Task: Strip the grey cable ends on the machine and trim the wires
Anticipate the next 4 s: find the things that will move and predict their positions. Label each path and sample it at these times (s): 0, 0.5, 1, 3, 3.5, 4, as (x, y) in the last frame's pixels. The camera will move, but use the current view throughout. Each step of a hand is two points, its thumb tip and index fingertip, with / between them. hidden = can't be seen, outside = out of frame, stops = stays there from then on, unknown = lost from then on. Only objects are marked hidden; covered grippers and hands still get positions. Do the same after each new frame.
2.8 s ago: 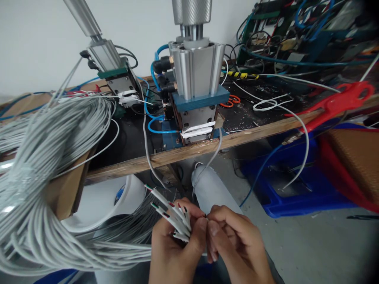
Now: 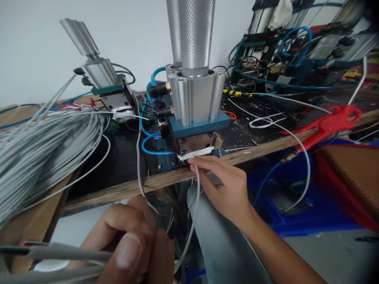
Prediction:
bunch of grey cables: hidden hidden (142, 219) hidden hidden (152, 276)
single grey cable: (198, 189) (199, 189) (200, 237) (203, 274) (202, 276) outside

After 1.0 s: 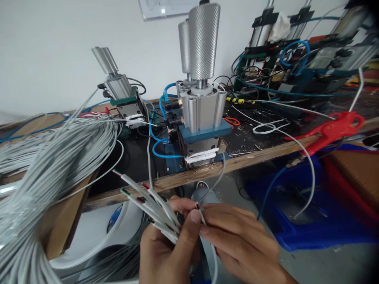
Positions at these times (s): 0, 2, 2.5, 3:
bunch of grey cables: (157, 211) hidden hidden (165, 262)
single grey cable: (207, 229) (209, 262) (209, 265) (213, 275)

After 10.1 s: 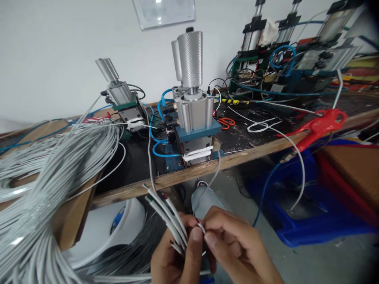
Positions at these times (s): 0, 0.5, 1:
right hand: (206, 232)/(204, 253) (205, 236)/(203, 254) (215, 246)/(222, 263)

